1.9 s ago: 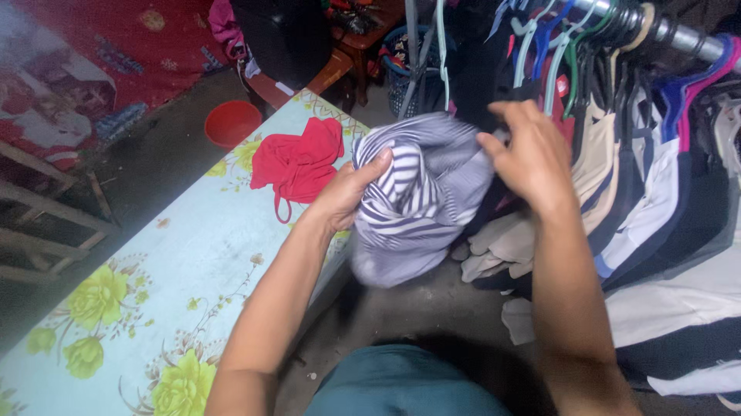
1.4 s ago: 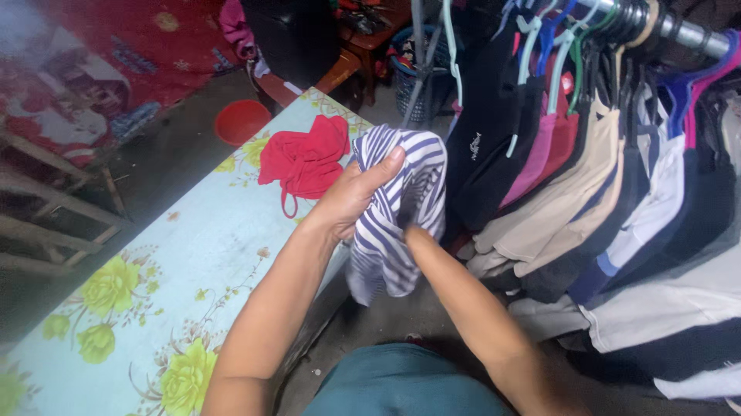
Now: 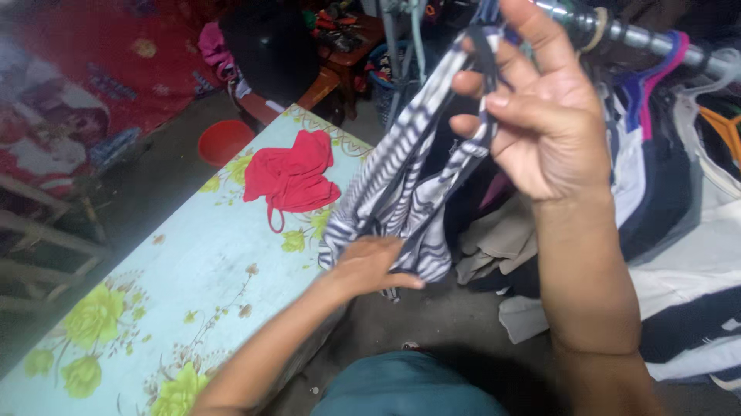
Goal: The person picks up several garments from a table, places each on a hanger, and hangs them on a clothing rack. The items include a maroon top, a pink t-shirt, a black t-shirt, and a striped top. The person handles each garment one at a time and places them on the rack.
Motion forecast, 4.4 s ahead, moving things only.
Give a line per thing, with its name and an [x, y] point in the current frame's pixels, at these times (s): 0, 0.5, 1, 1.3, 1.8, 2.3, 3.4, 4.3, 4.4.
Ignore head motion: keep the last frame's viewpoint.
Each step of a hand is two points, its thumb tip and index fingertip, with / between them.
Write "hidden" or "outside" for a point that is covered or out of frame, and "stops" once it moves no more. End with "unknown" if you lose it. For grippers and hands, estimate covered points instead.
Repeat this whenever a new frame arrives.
striped tank top: [411, 185] [392, 251] [417, 240] [427, 235] [416, 221] [423, 257] [374, 225] [394, 213] [399, 212]
left hand: [419, 285]/[403, 247] [308, 168]/[283, 186] [318, 188]/[317, 188] [308, 188]/[301, 210] [390, 228]/[401, 205] [423, 234]/[416, 223] [380, 212]/[366, 173] [345, 192]/[330, 159] [362, 187]/[348, 161]
right hand: [492, 102]/[510, 11] [525, 113]/[519, 95] [523, 149]/[519, 114] [517, 169]/[512, 117] [433, 216]/[419, 161] [438, 191]/[417, 187] [388, 219]/[387, 182] [470, 147]/[452, 119] [449, 143]/[457, 119]

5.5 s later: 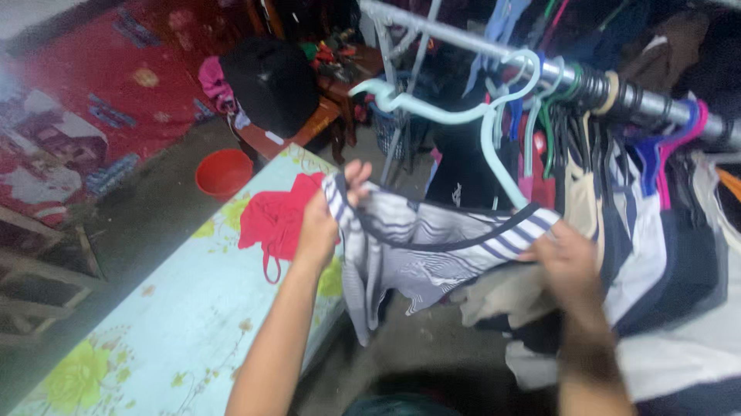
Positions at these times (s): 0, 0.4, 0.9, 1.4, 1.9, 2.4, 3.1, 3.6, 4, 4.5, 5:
striped tank top: [411, 254] [412, 295] [412, 340] [458, 368] [452, 331] [462, 284] [451, 139] [454, 161] [454, 161] [454, 161] [471, 121]
light blue plastic hanger: [489, 112] [566, 211] [496, 284] [544, 315] [498, 255] [511, 115] [498, 69] [498, 69] [498, 69] [498, 69] [515, 83]
black t-shirt: [463, 173] [463, 173] [463, 173] [463, 173] [463, 173] [463, 173] [463, 173] [463, 173] [463, 173] [463, 173] [495, 212]
left hand: [355, 195]/[353, 166] [293, 186]/[340, 169] [347, 260]/[358, 253] [412, 290]/[393, 277] [397, 252]/[382, 241] [455, 171]/[441, 136] [466, 178]/[455, 153] [536, 199]/[545, 159] [610, 222]/[641, 183] [629, 211]/[653, 175] [522, 164]/[495, 105]
right hand: [532, 235]/[523, 219] [625, 325]/[612, 309] [612, 347]/[597, 326] [573, 330]/[594, 289] [591, 312]/[586, 282] [511, 189]/[491, 161] [467, 160]/[479, 146] [550, 183]/[546, 174] [637, 203]/[635, 191] [668, 207]/[671, 192] [574, 156]/[577, 142]

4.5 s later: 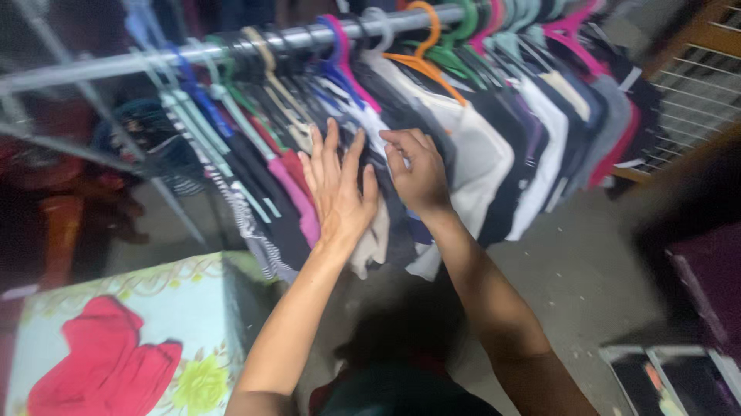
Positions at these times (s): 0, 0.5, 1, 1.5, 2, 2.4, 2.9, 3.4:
striped tank top: [237, 208] [195, 165] [211, 191] [202, 177] [214, 195] [217, 198] [233, 255] [244, 243]
light blue plastic hanger: [191, 116] [173, 129] [169, 124] [167, 123] [171, 126] [167, 131] [143, 140] [196, 158]
light blue plastic hanger: [208, 125] [194, 132] [187, 133] [184, 129] [186, 127] [179, 128] [164, 131] [235, 162]
black t-shirt: [272, 214] [285, 243] [274, 242] [262, 247] [271, 250] [271, 241] [267, 253] [313, 264]
light blue plastic hanger: [241, 119] [241, 119] [241, 119] [216, 127] [212, 125] [225, 128] [246, 134] [275, 143]
pink t-shirt: [299, 202] [299, 202] [299, 202] [270, 224] [282, 234] [287, 239] [260, 194] [223, 135]
left hand: [368, 169]/[358, 131] [269, 178]/[193, 144] [252, 181]/[193, 154] [237, 180]/[203, 156] [255, 195]/[219, 169] [225, 182]/[226, 171] [184, 158]/[171, 145] [249, 178]/[265, 171]
right hand: [388, 147]/[381, 134] [295, 151]/[286, 138] [247, 154]/[248, 127] [225, 159]/[229, 119] [189, 158]/[220, 104] [205, 144]/[199, 116] [190, 156]/[202, 144] [271, 184]/[265, 174]

